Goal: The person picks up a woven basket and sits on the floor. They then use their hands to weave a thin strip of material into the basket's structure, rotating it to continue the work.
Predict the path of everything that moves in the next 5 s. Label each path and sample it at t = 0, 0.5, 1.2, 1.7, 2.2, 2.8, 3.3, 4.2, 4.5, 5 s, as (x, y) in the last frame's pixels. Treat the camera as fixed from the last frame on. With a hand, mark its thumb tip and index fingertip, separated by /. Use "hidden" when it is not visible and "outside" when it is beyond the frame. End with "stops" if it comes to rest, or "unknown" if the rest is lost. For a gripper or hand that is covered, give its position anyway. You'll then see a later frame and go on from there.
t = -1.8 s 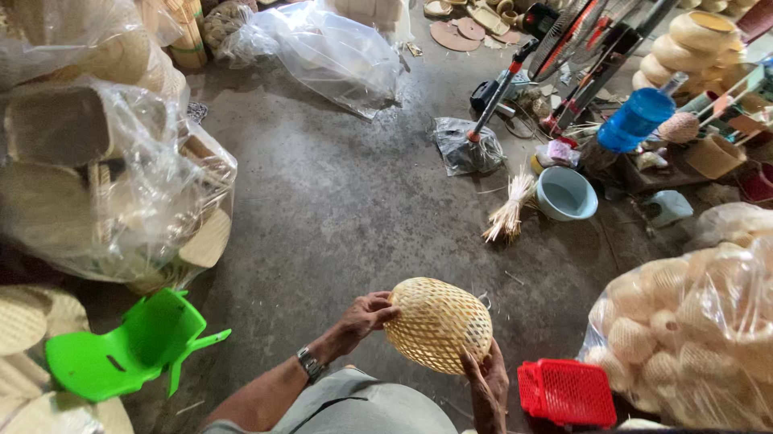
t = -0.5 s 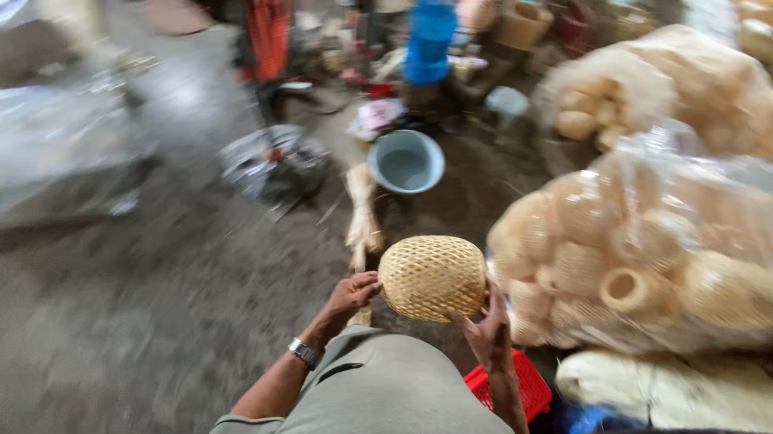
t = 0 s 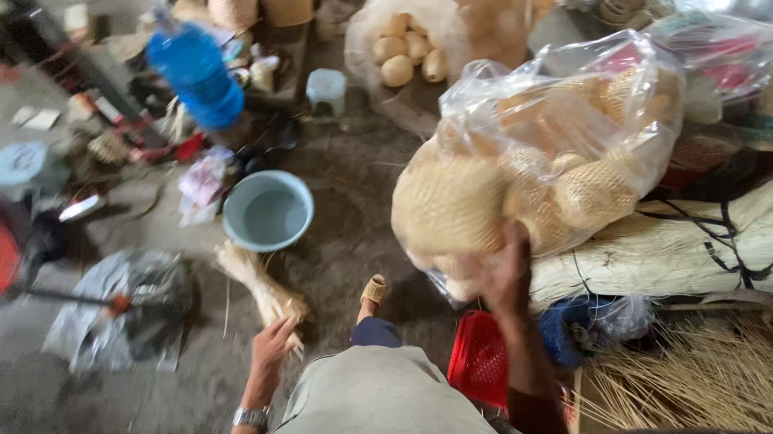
oval woven bamboo basket: (449, 205) (538, 61) (490, 37) (490, 37) (490, 37) (490, 37) (490, 37) hidden hidden hidden
round woven bamboo basket: (397, 70) (397, 70) (397, 70) (397, 70) (397, 70) (397, 70) (397, 70) (397, 70) outside outside
small cylindrical tool with dark tip: hidden hidden hidden (311, 33) (311, 33) (311, 33) (311, 33) (311, 33) (351, 69) (388, 103)
left hand: (292, 325)/(295, 315) (247, 305)/(251, 307) (262, 233)/(267, 234) (318, 181)/(322, 185) (323, 175)/(322, 176) (338, 179)/(334, 178) (335, 153)/(334, 152) (385, 32)/(385, 28) (350, 2)/outside (331, 7)/outside
right hand: (465, 258)/(504, 222) (538, 95)/(587, 75) (521, 177)/(556, 147) (398, 232)/(414, 205) (381, 225)/(395, 213) (364, 234)/(367, 232) (360, 223)/(362, 225) (351, 125)/(360, 123) (325, 115)/(340, 117) (335, 154)/(340, 159)

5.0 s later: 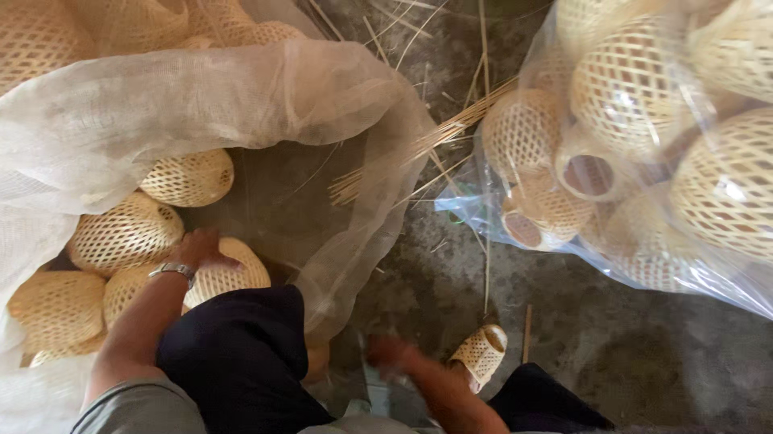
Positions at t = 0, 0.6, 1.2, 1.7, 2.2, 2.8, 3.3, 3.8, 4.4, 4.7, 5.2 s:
round woven bamboo basket: (227, 272) (228, 246) (342, 164) (279, 145) (289, 149) (286, 158) (331, 184) (356, 170) (374, 169) (386, 188) (376, 210)
small cylindrical tool with dark tip: (427, 347) (417, 296) (266, 226) stops
left hand: (246, 271)/(224, 236) (282, 229)/(264, 220) (306, 126)/(336, 127) (313, 161)/(321, 139) (315, 134)/(339, 135) (282, 136)/(320, 125) (330, 129)/(357, 153) (310, 105)/(358, 129) (327, 102)/(371, 131) (321, 134)/(363, 123) (278, 215)/(299, 162)
right hand: (376, 376)/(380, 370) (409, 296)/(426, 264) (413, 202)/(445, 160) (303, 211)/(358, 139) (289, 221)/(352, 149) (289, 217)/(377, 171) (409, 184)/(399, 163) (427, 187)/(410, 167) (437, 204)/(422, 179) (453, 217)/(442, 184) (451, 214)/(421, 190)

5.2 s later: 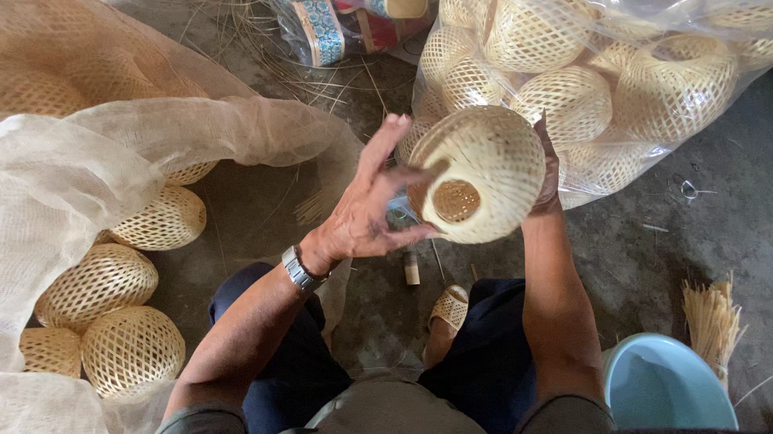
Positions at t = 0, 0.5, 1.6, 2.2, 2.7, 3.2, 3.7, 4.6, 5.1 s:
round woven bamboo basket: (477, 174) (480, 175) (451, 166) (453, 164) (431, 131) (432, 129) (409, 115) (402, 112) (398, 108)
left hand: (436, 239)/(432, 169) (440, 244)/(443, 161) (436, 224)/(432, 198) (438, 236)/(428, 219) (437, 201)/(426, 183) (441, 205)/(420, 188) (434, 205)/(403, 191) (418, 202)/(396, 192) (426, 204)/(394, 193)
right hand: (545, 118)/(502, 122) (537, 123)/(502, 113) (517, 134)/(490, 126) (531, 126)/(526, 110) (442, 207)/(450, 182) (430, 212)/(439, 182) (410, 213)/(428, 182) (405, 210)/(420, 190) (402, 219)/(428, 179)

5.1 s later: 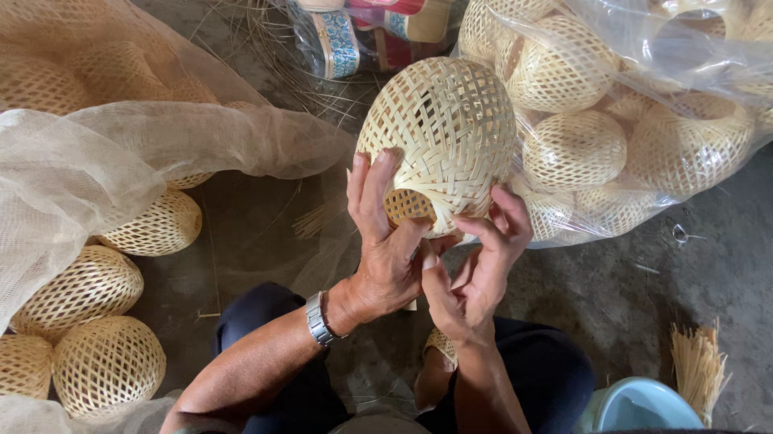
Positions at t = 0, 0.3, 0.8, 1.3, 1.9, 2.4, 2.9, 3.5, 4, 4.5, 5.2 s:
left hand: (455, 241)/(424, 227) (453, 235)/(424, 222) (448, 228)/(428, 199) (447, 228)/(427, 205) (449, 232)/(425, 222) (454, 236)/(424, 224) (453, 234)/(423, 223) (445, 226)/(418, 213) (438, 228)/(424, 214) (443, 227)/(423, 208) (447, 229)/(423, 214)
right hand: (432, 255)/(466, 219) (433, 254)/(459, 219) (427, 241)/(455, 214) (428, 247)/(453, 222) (436, 245)/(467, 222) (430, 248)/(454, 223) (429, 239)/(454, 212) (425, 231)/(457, 209) (429, 232)/(460, 203) (428, 236)/(455, 213) (432, 229)/(461, 204)

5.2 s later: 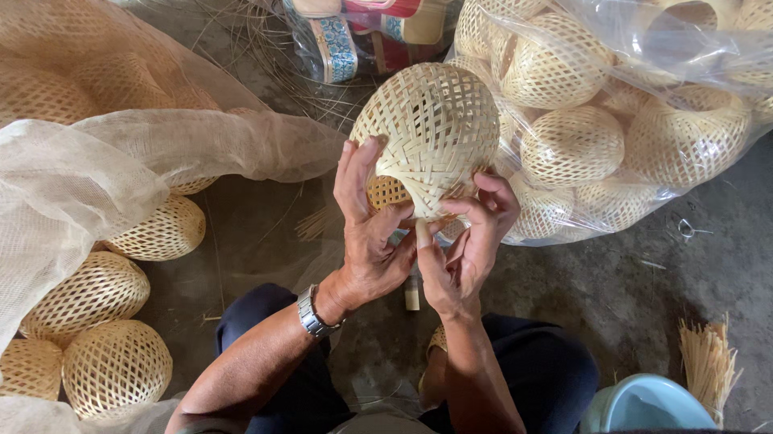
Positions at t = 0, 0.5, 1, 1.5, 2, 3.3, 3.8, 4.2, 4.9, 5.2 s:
round woven bamboo basket: (425, 139) (421, 135) (409, 128) (428, 137) (434, 142) (424, 138) (430, 136) (417, 138) (441, 145) (448, 152)
left hand: (437, 225)/(413, 210) (438, 218)/(412, 209) (433, 223)/(413, 211) (418, 220)/(411, 204) (425, 224)/(415, 208) (418, 217)/(404, 213) (426, 226)/(413, 212) (419, 224)/(411, 214) (428, 244)/(413, 224) (431, 245)/(415, 224)
right hand: (423, 224)/(449, 199) (421, 228)/(447, 203) (416, 229)/(441, 201) (425, 221)/(461, 192) (424, 227)/(451, 194) (415, 228)/(429, 206) (425, 222)/(445, 204) (422, 218)/(441, 198) (465, 209)/(538, 152) (471, 212)/(520, 153)

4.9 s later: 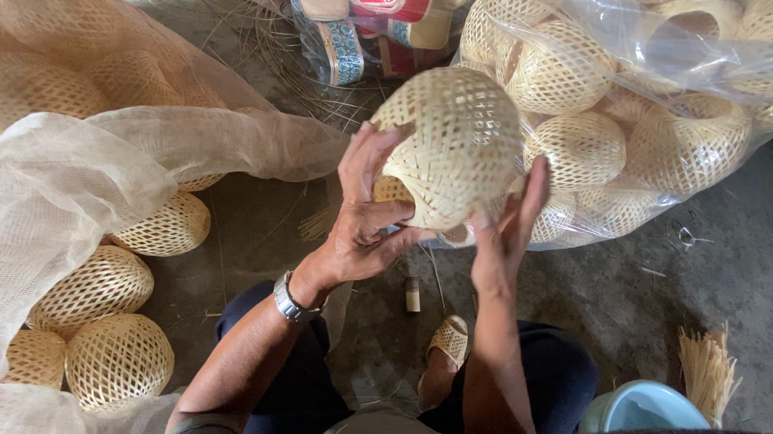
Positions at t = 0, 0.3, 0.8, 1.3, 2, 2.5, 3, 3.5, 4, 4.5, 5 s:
round woven bamboo basket: (444, 147) (451, 154) (434, 136) (434, 138) (430, 141) (429, 140) (429, 136) (432, 139) (429, 135) (445, 148) (448, 155)
left hand: (431, 244)/(416, 224) (434, 245)/(418, 224) (431, 221)/(415, 215) (425, 221)/(414, 219) (422, 219)/(407, 211) (419, 223)/(422, 205) (428, 224)/(424, 204) (424, 227)/(416, 209) (430, 229)/(426, 215) (432, 234)/(417, 216) (430, 226)/(425, 222)
right hand: (467, 210)/(540, 154) (474, 213)/(522, 156) (432, 230)/(454, 207) (426, 231)/(443, 207) (423, 232)/(442, 211) (424, 236)/(442, 212) (432, 233)/(447, 208) (433, 230)/(447, 206) (429, 231)/(440, 203) (439, 220)/(482, 188) (440, 230)/(488, 187)

